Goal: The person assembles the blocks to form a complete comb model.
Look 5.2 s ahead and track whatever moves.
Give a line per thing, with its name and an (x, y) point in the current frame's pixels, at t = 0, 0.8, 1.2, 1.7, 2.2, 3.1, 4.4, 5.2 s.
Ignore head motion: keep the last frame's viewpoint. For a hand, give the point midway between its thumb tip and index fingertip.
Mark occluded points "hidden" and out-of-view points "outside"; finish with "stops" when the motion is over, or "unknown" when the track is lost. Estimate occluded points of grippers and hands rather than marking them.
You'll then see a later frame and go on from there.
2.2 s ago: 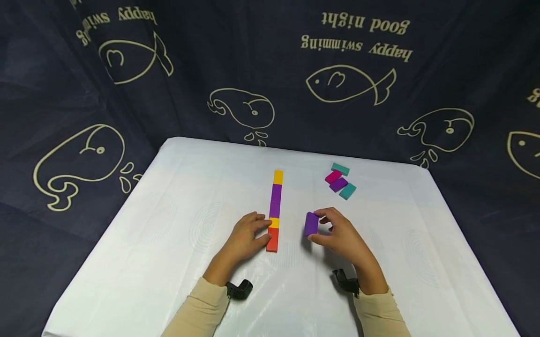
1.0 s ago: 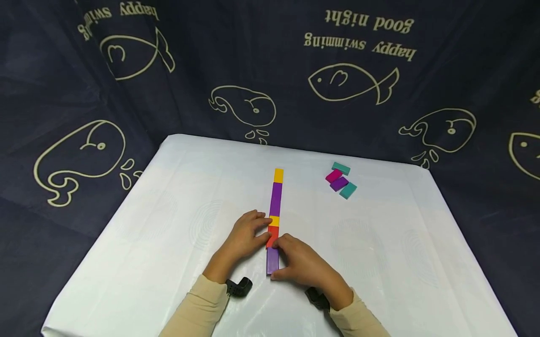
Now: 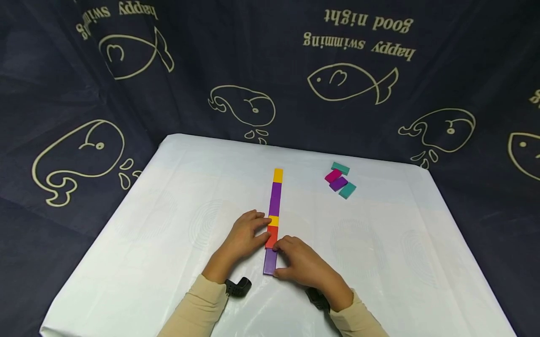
teal rectangular block: (348, 190) (348, 190) (348, 190) (348, 190) (348, 190) (347, 192) (316, 186) (296, 176)
left hand: (269, 229) (269, 228) (269, 228) (267, 221) (275, 196) stops
right hand: (274, 264) (273, 263) (287, 245) (339, 198) (350, 189) (350, 192) (321, 187) (300, 177)

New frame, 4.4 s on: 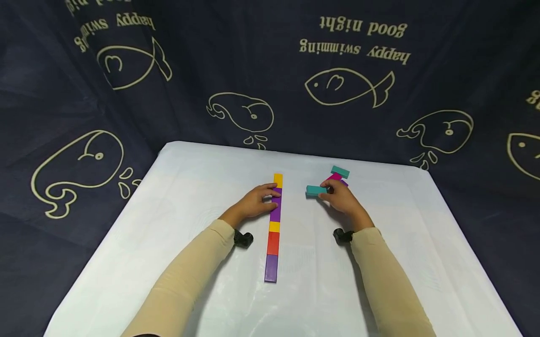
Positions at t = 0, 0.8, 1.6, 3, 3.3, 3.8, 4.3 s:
teal rectangular block: (316, 191) (296, 181) (292, 181) stops
right hand: (322, 192) (300, 181) (296, 181) (347, 182) (344, 184) (343, 186) (342, 190)

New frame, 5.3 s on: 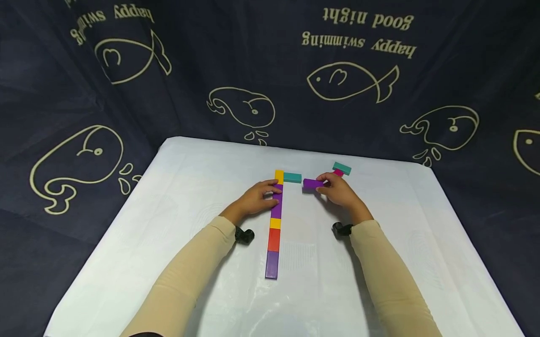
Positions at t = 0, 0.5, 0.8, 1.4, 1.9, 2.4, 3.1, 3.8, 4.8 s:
purple rectangular block: (313, 184) (296, 188) (294, 188) stops
right hand: (318, 186) (301, 187) (299, 187) (297, 187) (297, 187) (297, 186) (328, 177) (337, 175) (337, 176)

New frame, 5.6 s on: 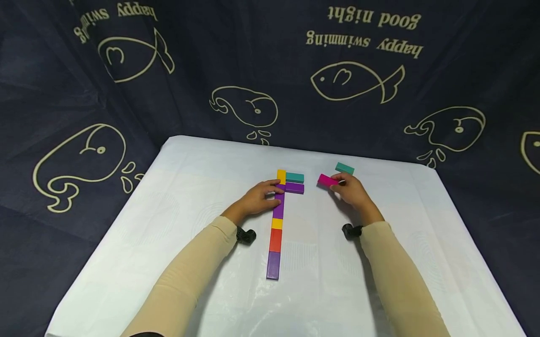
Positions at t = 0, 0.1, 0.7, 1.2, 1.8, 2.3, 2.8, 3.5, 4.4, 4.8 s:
magenta rectangular block: (328, 182) (326, 184) (308, 190) (297, 197) stops
right hand: (333, 182) (330, 184) (312, 192) (301, 198) (298, 200) (299, 199) (299, 199) (330, 177) (349, 168) (348, 169)

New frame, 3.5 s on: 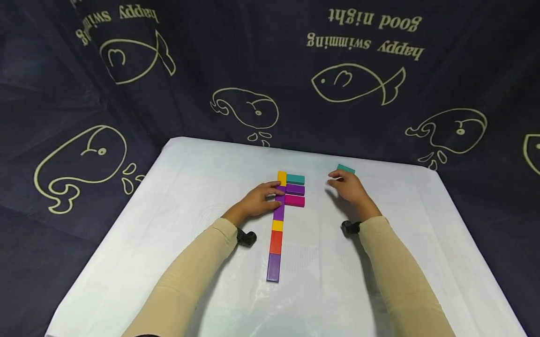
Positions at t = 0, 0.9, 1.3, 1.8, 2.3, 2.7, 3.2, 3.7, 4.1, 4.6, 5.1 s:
teal rectangular block: (346, 168) (345, 170) (344, 172) (343, 174) (341, 183) (331, 195) (311, 209) (298, 213) stops
right hand: (330, 179) (349, 170) (349, 171) (348, 173) (345, 183) (335, 196) (313, 209) (302, 213) (298, 214) stops

